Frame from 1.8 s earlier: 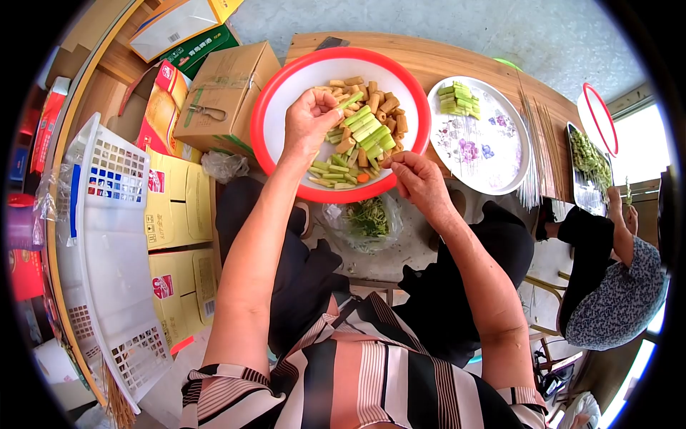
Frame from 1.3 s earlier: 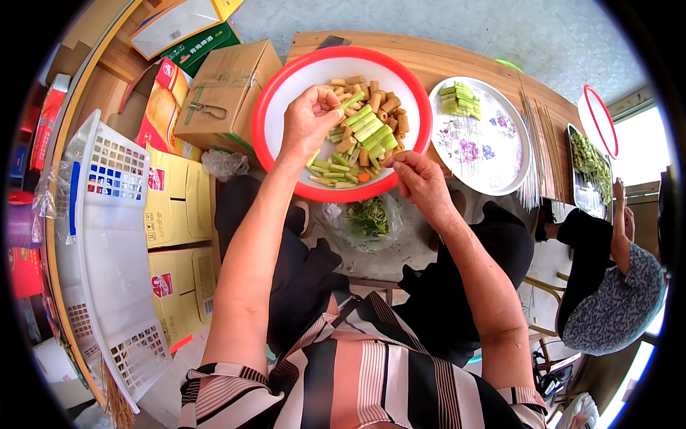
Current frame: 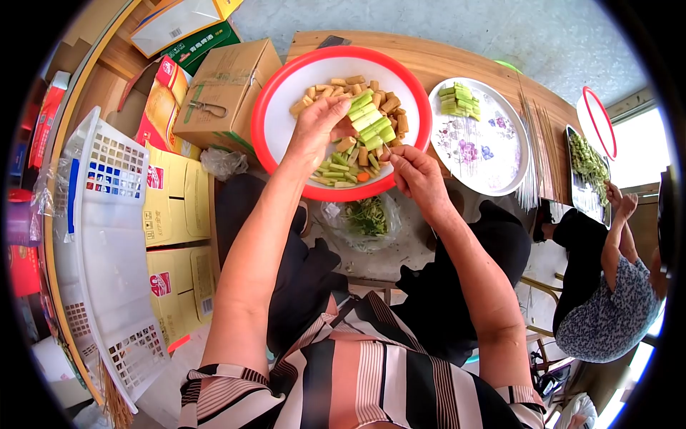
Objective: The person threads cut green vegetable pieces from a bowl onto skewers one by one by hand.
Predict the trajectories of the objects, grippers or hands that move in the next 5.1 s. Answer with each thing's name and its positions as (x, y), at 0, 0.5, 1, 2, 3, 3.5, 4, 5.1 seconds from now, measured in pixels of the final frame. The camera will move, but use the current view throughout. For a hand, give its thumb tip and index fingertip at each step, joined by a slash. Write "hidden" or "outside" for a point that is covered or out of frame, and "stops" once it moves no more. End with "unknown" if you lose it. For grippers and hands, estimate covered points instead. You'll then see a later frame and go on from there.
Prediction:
skewer loaded with green vegetable pieces: (372, 127) (372, 127) (470, 102) (464, 102) stops
thin metal skewer: hidden hidden hidden hidden hidden (514, 197) (517, 207) (393, 152)
left hand: (344, 102)/(349, 101) (349, 98)/(356, 100) (362, 99)/(369, 97) (382, 104)/(390, 105) (399, 118)/(396, 132) (399, 121)/(399, 134) unknown

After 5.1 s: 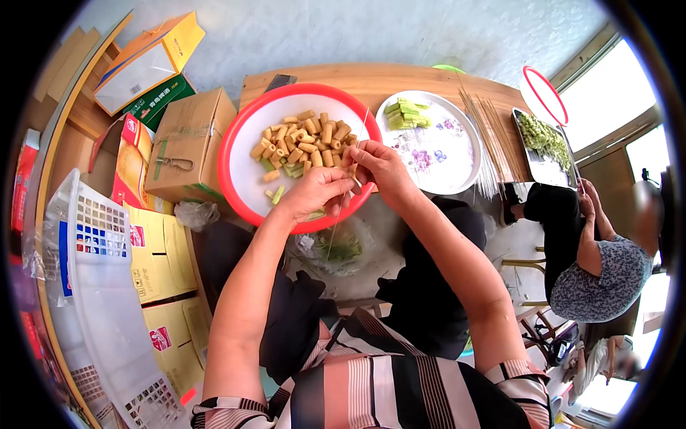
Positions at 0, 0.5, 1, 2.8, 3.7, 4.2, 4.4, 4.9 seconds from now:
thin metal skewer: (350, 177) (381, 192) (385, 209) (369, 202) (370, 203) (364, 192) (367, 191) (384, 203)
thick green vegetable piece: hidden hidden hidden (319, 146) (326, 148) (332, 147) (343, 153) (355, 158)
left hand: (351, 182)/(353, 193) (301, 177)/(299, 177) (302, 202)/(302, 197) (318, 156)/(312, 146) (322, 159)/(317, 150) (329, 158)/(326, 148) (335, 161)/(333, 151) (299, 193)/(299, 190)
right hand: (357, 149)/(348, 156) (379, 146)/(365, 148) (374, 153)/(360, 159) (349, 178)/(338, 184) (345, 173)/(336, 180) (344, 165)/(338, 174) (349, 162)/(342, 172) (363, 167)/(355, 177)

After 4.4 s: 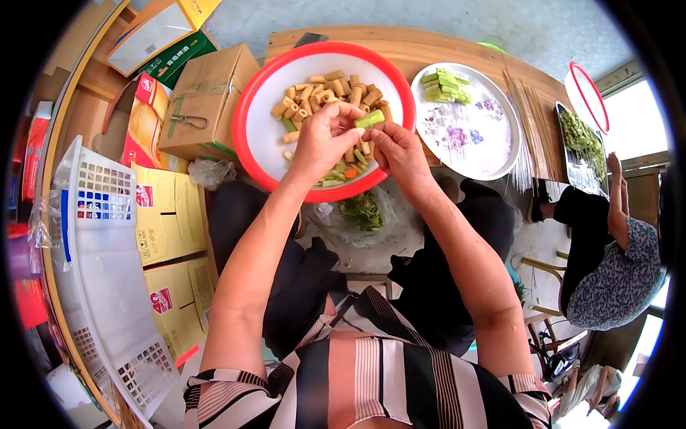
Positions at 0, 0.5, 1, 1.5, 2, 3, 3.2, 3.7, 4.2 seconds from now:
thin metal skewer: (393, 165) (410, 182) (416, 191) (408, 194) (401, 188) (400, 187) (400, 186) (402, 179) (411, 185)
thick green vegetable piece: (370, 119) (383, 127) (387, 132) (376, 141) (369, 142) (369, 142) (369, 140) (374, 134) (385, 128)
narrow green vegetable piece: hidden hidden hidden (348, 128) (345, 107) (342, 109) (347, 114) (367, 125) (378, 120)
left hand: (360, 128)/(358, 116) (319, 158)/(320, 155) (319, 165)/(320, 163) (339, 133)/(339, 129) (337, 115)/(332, 110) (336, 117)/(332, 109) (342, 122)/(339, 112) (356, 136)/(359, 124) (310, 134)/(311, 131)
right hand: (375, 131)/(367, 141) (391, 137)/(381, 148) (394, 144)/(385, 155) (382, 153)/(377, 165) (376, 155)/(369, 166) (377, 155)/(369, 165) (376, 154)/(369, 164) (379, 145)/(373, 155) (391, 141)/(383, 151)

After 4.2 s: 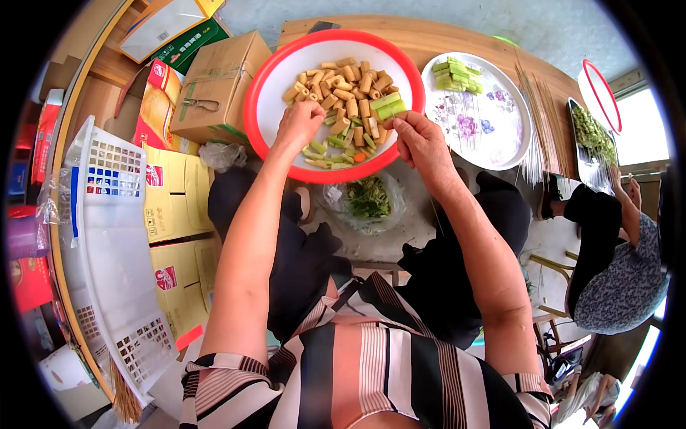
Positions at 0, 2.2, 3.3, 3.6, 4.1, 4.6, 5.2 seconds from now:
thin metal skewer: (417, 166) hidden (402, 169) (401, 166) stops
thick green vegetable piece: (391, 109) hidden (369, 128) (368, 127) (371, 124) stops
narrow green vegetable piece: (385, 101) hidden (361, 121) (360, 118) (362, 117) stops
green vegetable piece: hidden (344, 92) (350, 102) (357, 105) stops
left hand: (319, 117)/(320, 114) (333, 97)/(330, 86) (340, 106)/(340, 93) (345, 111)/(345, 96) (352, 110)/(351, 96) (359, 111)/(361, 108) (360, 111)/(364, 110)

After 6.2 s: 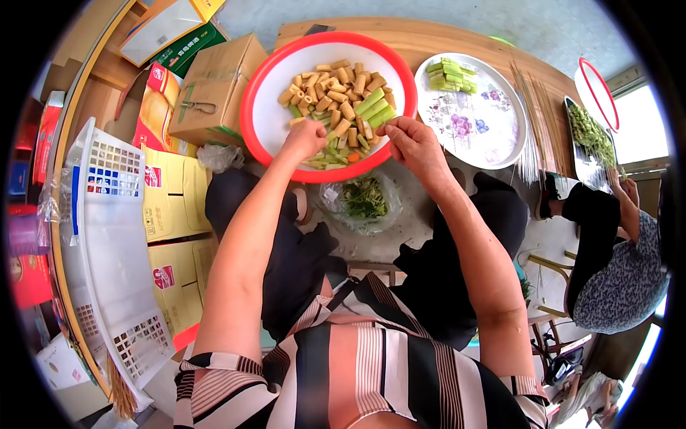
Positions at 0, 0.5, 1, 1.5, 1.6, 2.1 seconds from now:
thin metal skewer: (413, 163) (397, 165) stops
thick green vegetable piece: (382, 117) (365, 127) stops
narrow green vegetable piece: (374, 109) (357, 120) stops
green vegetable piece: (369, 102) (352, 113) stops
left hand: (319, 147)/(319, 140) (322, 94)/(325, 93) stops
right hand: (388, 130)/(381, 137) (374, 135)/(369, 143) stops

